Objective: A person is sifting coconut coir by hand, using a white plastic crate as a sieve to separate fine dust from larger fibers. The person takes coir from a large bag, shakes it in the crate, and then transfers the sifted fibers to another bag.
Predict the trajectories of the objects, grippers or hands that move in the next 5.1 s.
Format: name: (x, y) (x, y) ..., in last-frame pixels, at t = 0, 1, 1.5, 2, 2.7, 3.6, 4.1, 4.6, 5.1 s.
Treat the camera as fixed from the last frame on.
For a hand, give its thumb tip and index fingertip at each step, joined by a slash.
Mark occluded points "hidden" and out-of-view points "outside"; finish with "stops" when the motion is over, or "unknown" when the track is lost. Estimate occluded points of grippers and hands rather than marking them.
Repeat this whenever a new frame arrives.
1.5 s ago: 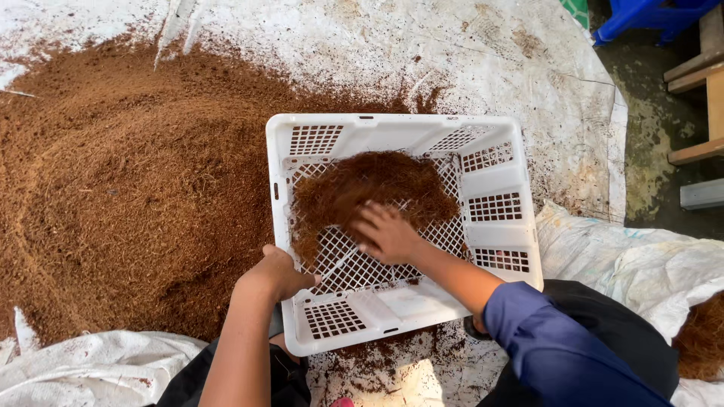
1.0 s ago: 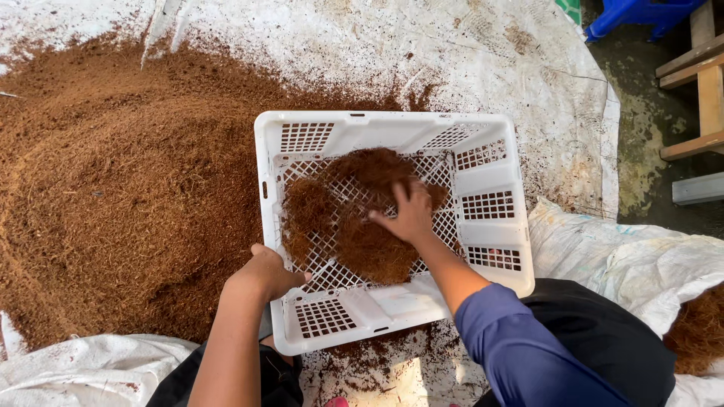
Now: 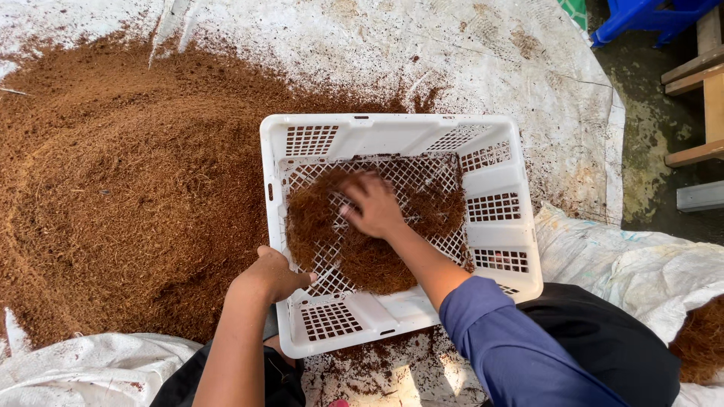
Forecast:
white plastic crate: (395, 230) (397, 227) (397, 225) (397, 227) (393, 228) (391, 224) (384, 215) (446, 201) (428, 191)
clump of coarse coir fibers: (371, 230) (372, 235) (373, 234) (372, 237) (364, 226) (391, 229) stops
left hand: (313, 280)/(271, 275) (320, 282)/(277, 273) (323, 281)/(278, 271) (324, 282)/(278, 271) (317, 279)/(278, 271) (287, 256)/(267, 258) (195, 224)/(196, 202) (210, 229)/(210, 210) (238, 222)/(252, 214)
right hand: (341, 215)/(345, 190) (385, 205)/(390, 203) (379, 212)/(388, 210) (377, 213)/(380, 213) (298, 274)/(292, 250) (505, 235)/(536, 222) (554, 233)/(549, 213) (581, 220)/(580, 190) (609, 195)/(604, 179)

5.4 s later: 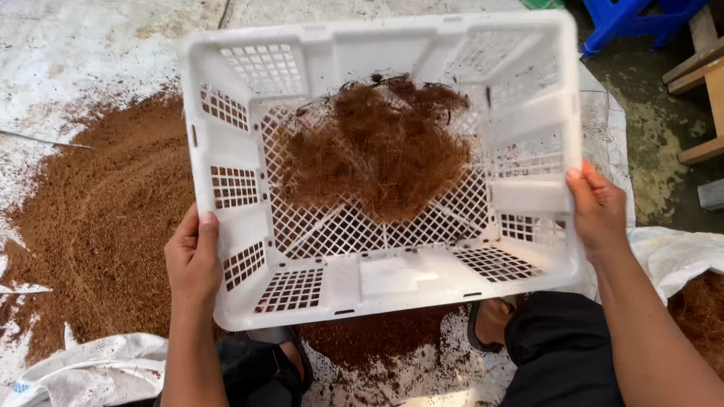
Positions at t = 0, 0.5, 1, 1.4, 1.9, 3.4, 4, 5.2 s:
white plastic crate: (381, 175) (384, 183) (378, 182) (359, 199) (411, 209) (393, 174) (402, 193) (392, 189)
left hand: (214, 226)/(225, 211) (216, 223)/(218, 208) (230, 217)/(234, 216) (197, 219)/(197, 217) (241, 231)/(239, 233) (240, 213)/(244, 210) (247, 217)/(258, 215) (241, 217)/(249, 212)
right hand: (568, 185)/(568, 173) (565, 178)/(562, 166) (544, 178)/(544, 168) (524, 208)/(515, 195) (556, 196)/(555, 181) (565, 181)/(565, 162) (561, 187)/(570, 173) (556, 176)/(556, 167)

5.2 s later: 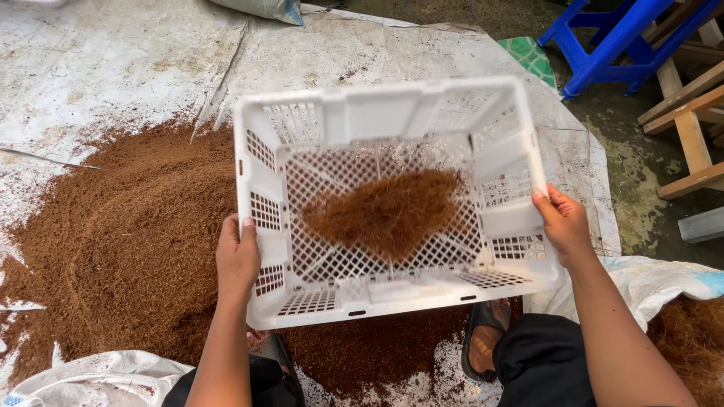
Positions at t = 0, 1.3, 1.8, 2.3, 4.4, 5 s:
white plastic crate: (388, 207) (420, 234) (358, 239) (384, 219) (372, 213) (399, 207)
left hand: (246, 228)/(253, 224) (238, 238)/(245, 245) (240, 248)/(249, 252) (215, 239)/(227, 243) (244, 230)/(253, 243) (233, 231)/(248, 247)
right hand: (540, 201)/(541, 192) (540, 232)/(537, 217) (531, 225)/(532, 214) (527, 225)/(526, 206) (560, 224)/(562, 210) (572, 220)/(577, 206)

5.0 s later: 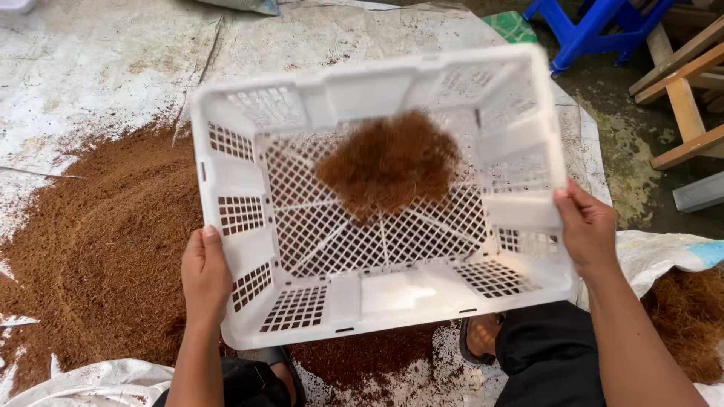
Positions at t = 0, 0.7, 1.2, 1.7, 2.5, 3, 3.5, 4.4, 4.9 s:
white plastic crate: (382, 198) (381, 180) (378, 173) (376, 206) (373, 252) (379, 256) (365, 243) stops
clump of coarse coir fibers: (388, 164) (388, 164) (388, 164) (388, 164) (315, 228) (300, 237) (196, 250) outside outside
left hand: (211, 235)/(229, 249) (201, 228)/(221, 239) (207, 233)/(219, 253) (222, 228)/(239, 239) (276, 285)/(257, 284) (282, 278)/(241, 261) (297, 210)/(284, 206) (447, 202)/(458, 188) (645, 310)/(619, 269)
right hand: (558, 200)/(563, 185) (569, 194)/(574, 180) (568, 190)/(569, 174) (529, 190)/(529, 183) (324, 283)/(351, 233) (347, 263)/(348, 247) (368, 232)/(375, 213) (495, 217)/(512, 191) outside

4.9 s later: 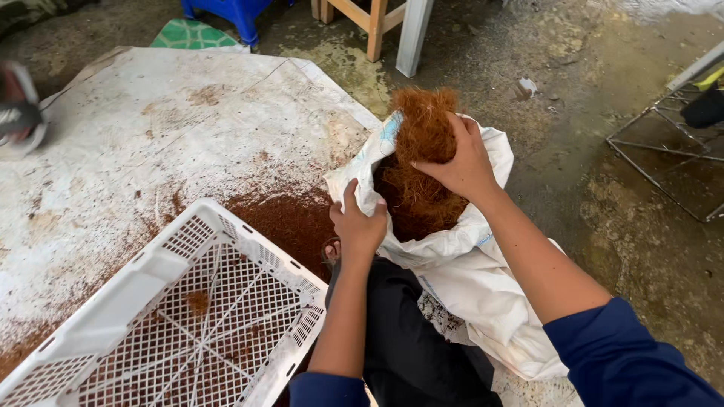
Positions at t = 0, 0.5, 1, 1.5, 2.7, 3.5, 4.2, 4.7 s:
clump of coarse coir fibers: (425, 130) (418, 177) hidden hidden hidden hidden hidden hidden
left hand: (384, 206)/(355, 188) (383, 212)/(370, 211) (230, 309)/(217, 292) (219, 292)/(208, 289) outside outside outside outside
right hand: (413, 169)/(444, 121) (386, 217)/(387, 194) (295, 219)/(287, 198) (238, 301)/(225, 273) outside outside outside outside

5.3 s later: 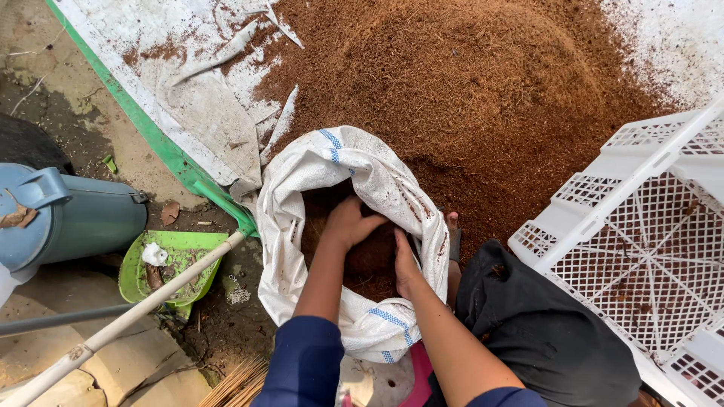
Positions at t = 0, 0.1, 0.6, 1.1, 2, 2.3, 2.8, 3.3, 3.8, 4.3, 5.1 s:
double handful of dark raw coir: (371, 254) (377, 265) (365, 265) (368, 271) (593, 207) outside outside outside outside outside outside
left hand: (398, 224)/(382, 201) (398, 234)/(378, 222) (377, 239)/(343, 235) (385, 247)/(343, 241) (665, 195)/(606, 145) outside outside outside outside outside outside
right hand: (395, 226)/(395, 231) (401, 228)/(391, 234) (369, 257)/(371, 255) (367, 262)/(372, 254) (604, 210)/(575, 152) outside outside outside outside outside outside

